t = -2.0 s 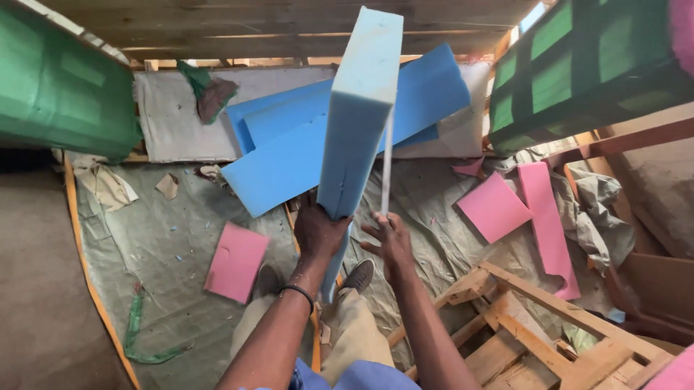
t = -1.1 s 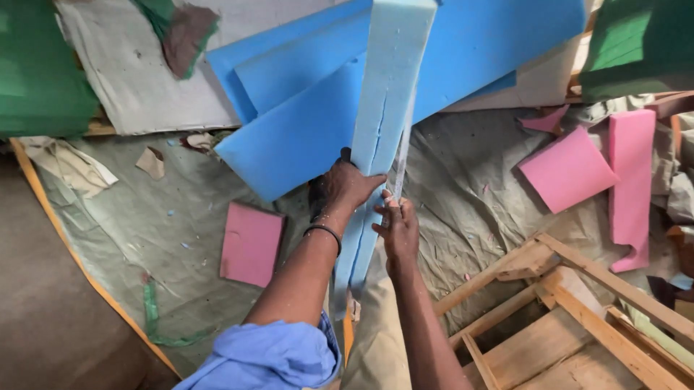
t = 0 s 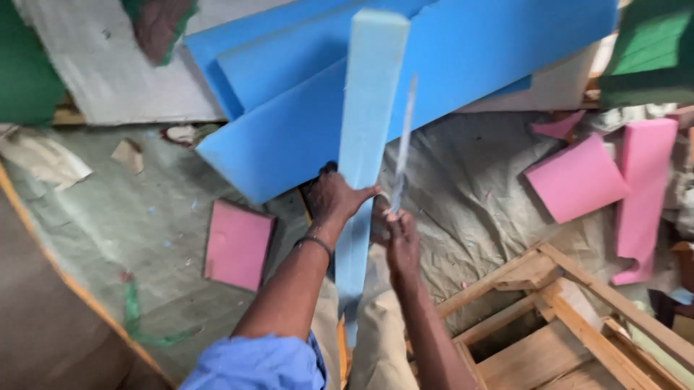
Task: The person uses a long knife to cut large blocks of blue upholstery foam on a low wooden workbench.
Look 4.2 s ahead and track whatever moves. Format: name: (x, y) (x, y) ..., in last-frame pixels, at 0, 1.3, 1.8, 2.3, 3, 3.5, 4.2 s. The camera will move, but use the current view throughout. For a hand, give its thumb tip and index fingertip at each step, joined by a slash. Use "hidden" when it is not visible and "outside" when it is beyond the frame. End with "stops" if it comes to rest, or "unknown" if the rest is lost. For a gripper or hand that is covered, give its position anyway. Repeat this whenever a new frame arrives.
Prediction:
thick light-blue foam slab: (361, 168) (365, 195) (371, 187) (367, 208) (374, 167) (375, 157) (375, 157)
long thin knife: (404, 149) (409, 173) (404, 176) (446, 160) (452, 146) (426, 139) (333, 121)
left hand: (384, 187)/(340, 177) (380, 150)/(354, 124) (353, 120)/(335, 135) (438, 136)/(439, 108) (377, 104)/(360, 66) (281, 119)/(252, 104) (346, 163)/(326, 145)
right hand: (392, 214)/(389, 215) (399, 199)/(393, 197) (387, 220)/(382, 215) (413, 207)/(408, 203) (414, 205)/(410, 204) (399, 205)/(393, 201) (363, 191)/(360, 189)

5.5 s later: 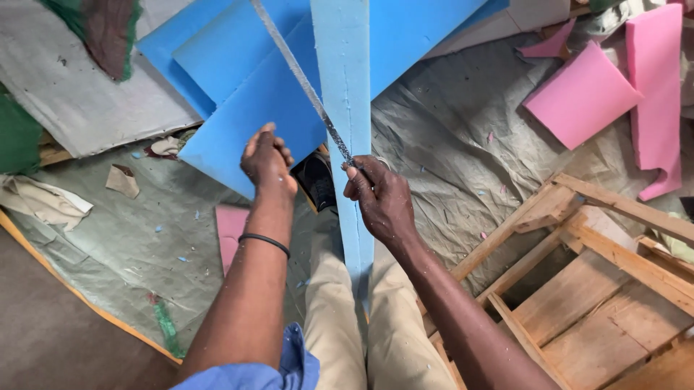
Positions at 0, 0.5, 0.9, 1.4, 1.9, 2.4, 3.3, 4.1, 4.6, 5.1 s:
thick light-blue foam slab: (349, 114) (349, 114) (349, 114) (353, 114) (358, 110) (364, 103) (360, 103) (382, 107) (360, 125) (351, 152)
long thin knife: (304, 85) (289, 102) (354, 75) (368, 95) (376, 86) (381, 68) (369, 87) (378, 27) (356, 117) (356, 180)
left hand: (265, 131)/(272, 128) (277, 67)/(301, 81) (319, 42)/(314, 22) (349, 50)/outside (359, 21)/outside outside outside (371, 7)/(362, 15) (329, 43)/(324, 47) (337, 32)/(304, 42)
right hand: (349, 167)/(345, 168) (335, 181)/(337, 188) (367, 160)/(370, 161) (373, 178)/(375, 178) (376, 173)/(380, 177) (381, 164)/(386, 165) (377, 179)/(381, 158) (392, 120)/(393, 79) (362, 192)/(364, 167) (376, 272)/(374, 245)

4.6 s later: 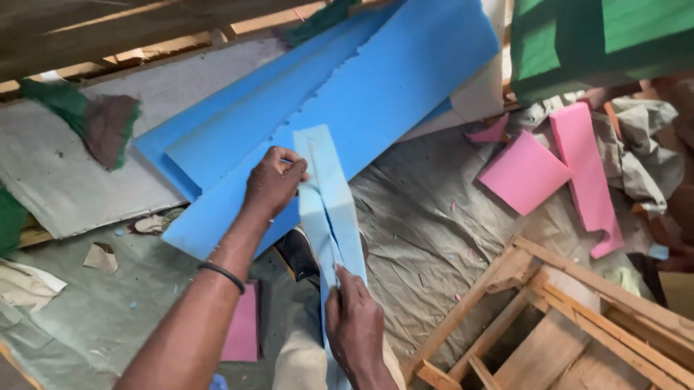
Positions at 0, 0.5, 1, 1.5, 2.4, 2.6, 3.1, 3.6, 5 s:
thick light-blue foam slab: (332, 222) (323, 244) (344, 250) (324, 254) (338, 259) (338, 259) (349, 266) (344, 269) (340, 257)
long thin knife: (327, 222) (329, 272) (350, 196) (324, 188) (325, 171) (333, 188) (331, 165) (339, 182) (347, 249)
left hand: (304, 163)/(300, 163) (310, 157)/(284, 153) (329, 160)/(302, 143) (297, 157)/(291, 157) (308, 153)/(303, 155) (310, 156)/(305, 157) (321, 157)/(314, 157) (316, 159)/(315, 156) (338, 207)/(326, 187)
right hand: (333, 289)/(335, 265) (349, 361)/(347, 334) (381, 279)/(388, 256) (339, 231)/(336, 203) (341, 213)/(334, 190) (342, 228)/(343, 213) (338, 186)/(337, 178) (352, 223)/(351, 209) (350, 318)/(359, 275)

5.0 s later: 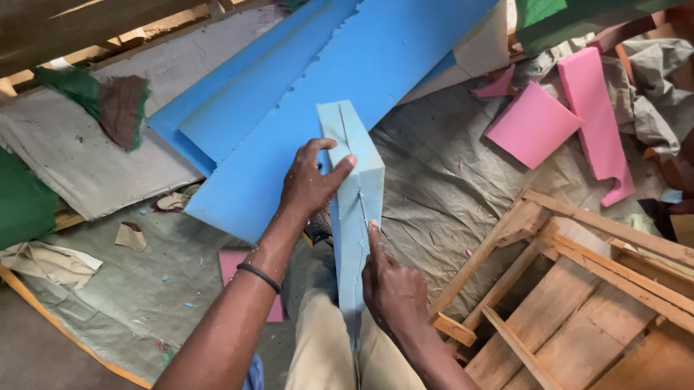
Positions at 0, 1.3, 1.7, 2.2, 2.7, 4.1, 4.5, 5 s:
thick light-blue foam slab: (356, 206) (346, 198) (343, 210) (336, 216) (345, 211) (355, 209) (347, 209) (358, 201)
long thin knife: (361, 200) (365, 271) (322, 59) (315, 132) (321, 114) (321, 134) (323, 161) (324, 170)
left hand: (351, 161)/(337, 145) (308, 159)/(309, 143) (329, 141)/(323, 146) (292, 86)/(269, 73) (315, 123)/(308, 109) (310, 125)/(313, 124) (299, 124)/(305, 131) (296, 123)/(301, 127)
right hand: (369, 262)/(374, 224) (387, 386)/(371, 355) (351, 140)/(341, 106) (340, 174)/(332, 149) (353, 187)/(347, 155) (371, 172)/(358, 150) (365, 188)/(351, 168) (368, 197)/(357, 180)

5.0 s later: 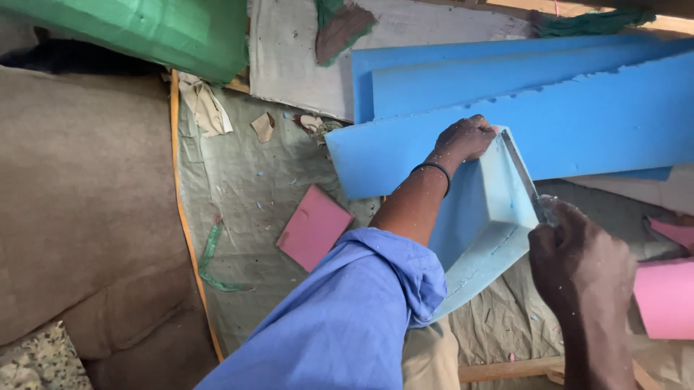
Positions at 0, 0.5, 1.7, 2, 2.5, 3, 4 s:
thick light-blue foam slab: (486, 227) (491, 218) (488, 208) (473, 202) (463, 199) (453, 208) (450, 225)
long thin knife: (524, 177) (511, 177) (512, 128) (482, 133) (470, 130) (452, 124) (467, 160)
left hand: (492, 125)/(486, 132) (484, 136)/(488, 130) (472, 129)/(480, 124) (453, 96)/(432, 71) (461, 134)/(469, 112) (468, 139)/(455, 119) (462, 134)/(447, 131)
right hand: (553, 227)/(544, 206) (537, 234)/(531, 201) (552, 202)/(554, 166) (514, 185)/(507, 160) (497, 173)/(494, 152) (481, 179)/(485, 156) (470, 183)/(469, 167)

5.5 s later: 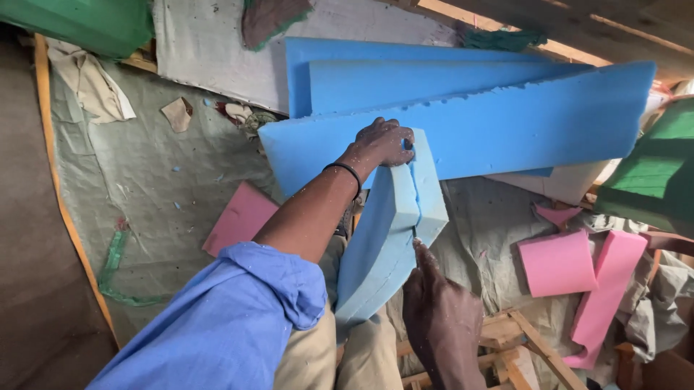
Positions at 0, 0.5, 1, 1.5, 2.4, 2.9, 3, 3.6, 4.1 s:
long thin knife: (414, 231) (417, 234) (402, 241) (410, 215) (422, 232) (420, 232) (420, 232) (418, 232) (431, 253)
left hand: (413, 154)/(412, 144) (412, 157)/(388, 152) (392, 149)/(380, 151) (387, 157)/(404, 147) (431, 196)/(414, 181) (418, 173)/(425, 155) (419, 171)/(424, 154) (417, 165)/(422, 155) (408, 156)/(407, 158)
right hand: (417, 272)/(418, 237) (426, 269)/(422, 240) (412, 280)/(405, 248) (415, 242)/(412, 216) (413, 263)/(420, 235) (409, 258)/(421, 227) (419, 238)/(425, 214) (426, 266)/(421, 237) (436, 306)/(437, 270)

